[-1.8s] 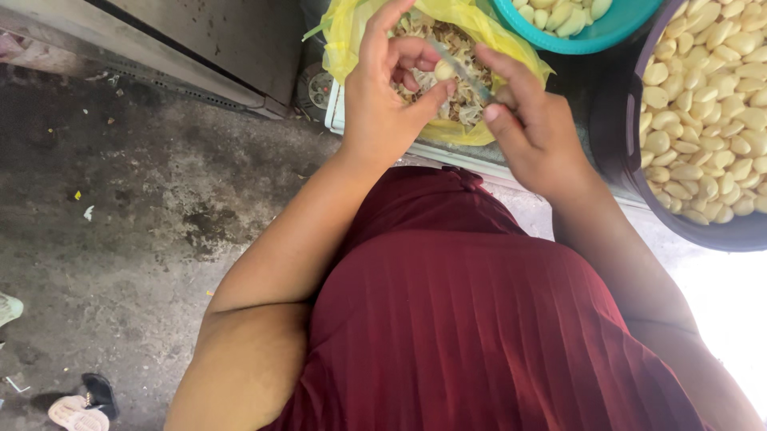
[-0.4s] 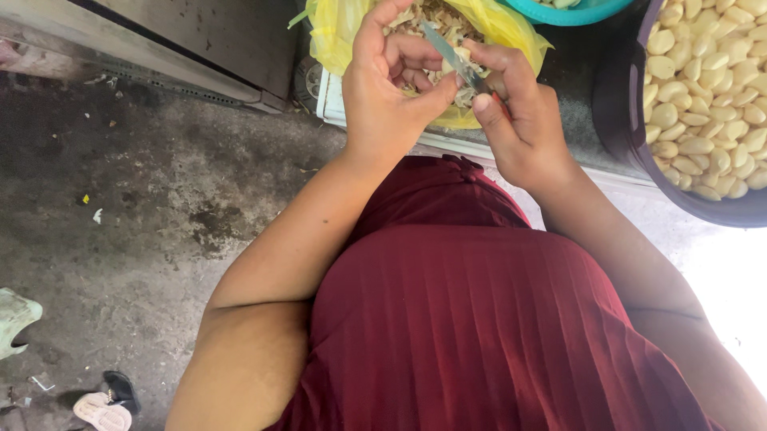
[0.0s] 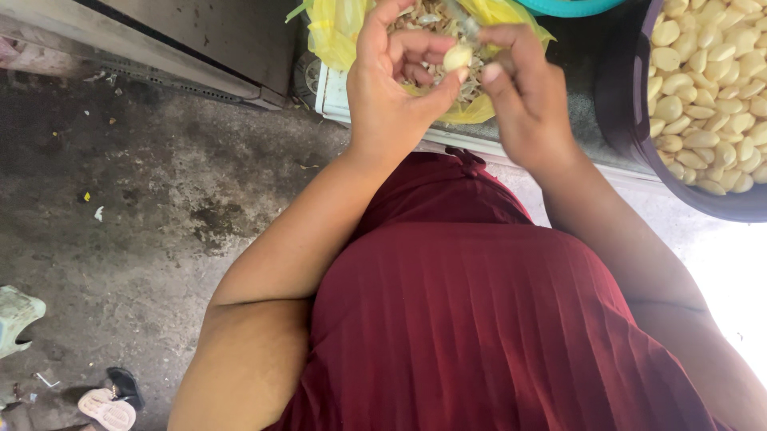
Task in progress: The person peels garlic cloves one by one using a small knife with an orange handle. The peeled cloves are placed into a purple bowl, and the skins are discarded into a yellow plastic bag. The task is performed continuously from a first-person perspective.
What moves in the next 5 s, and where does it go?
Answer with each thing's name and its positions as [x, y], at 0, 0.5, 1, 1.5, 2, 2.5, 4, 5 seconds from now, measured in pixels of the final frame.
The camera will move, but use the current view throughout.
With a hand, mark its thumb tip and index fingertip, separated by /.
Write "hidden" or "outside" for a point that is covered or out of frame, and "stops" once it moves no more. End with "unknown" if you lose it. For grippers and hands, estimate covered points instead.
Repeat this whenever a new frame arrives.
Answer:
small knife with orange handle: [475, 36] [476, 44] [478, 56] [465, 65] [467, 73] [473, 54] [475, 59] [591, 124]
garlic clove: [457, 57] [436, 47] [437, 45] [451, 43] [451, 51] [447, 57] [429, 70] hidden
left hand: [461, 75]/outside [443, 61]/outside [444, 56]/outside [449, 59]/outside [447, 66]/[413, 3] [450, 68]/outside [435, 83]/outside unknown
right hand: [486, 68]/[485, 38] [488, 70]/[492, 33] [484, 80]/[489, 20] [473, 90]/[471, 32] [481, 96]/[480, 42] [490, 81]/[490, 27] [491, 79]/[482, 40] [584, 160]/[632, 75]

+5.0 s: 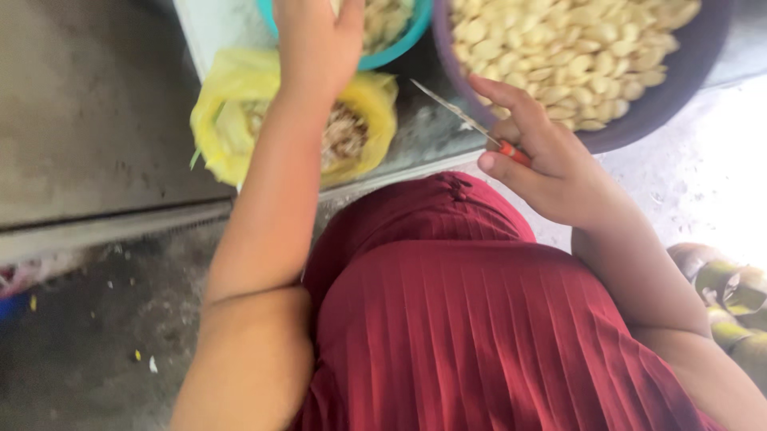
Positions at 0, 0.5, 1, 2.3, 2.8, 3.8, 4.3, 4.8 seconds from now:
small knife with orange handle: [476, 126] [630, 47] [634, 68] [651, 58] [617, 56] [663, 19] [627, 6] [625, 18]
garlic clove: hidden hidden hidden [582, 44] [585, 40] outside hidden hidden
right hand: [487, 157]/[487, 75] [617, 81]/[666, 5] [619, 85]/[648, 6] [631, 75]/outside [641, 74]/[624, 32] [682, 40]/outside [648, 31]/outside [650, 42]/[623, 2]

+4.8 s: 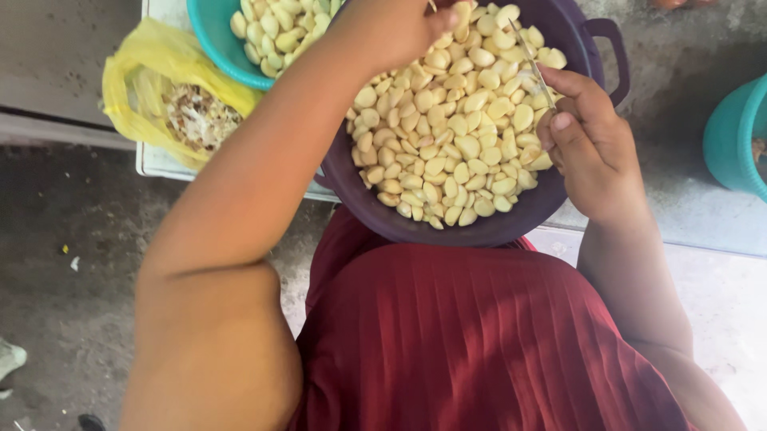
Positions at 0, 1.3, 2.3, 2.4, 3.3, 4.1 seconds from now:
small knife with orange handle: [544, 87] [538, 79] [527, 74] [525, 73] [500, 96] [491, 83]
garlic clove: hidden hidden hidden hidden [478, 61] [458, 68]
right hand: [558, 114]/[545, 73] [550, 104]/[537, 63] [540, 97]/[526, 60] [539, 97]/[525, 60] [513, 124]/[523, 58] [510, 110]/[487, 72]

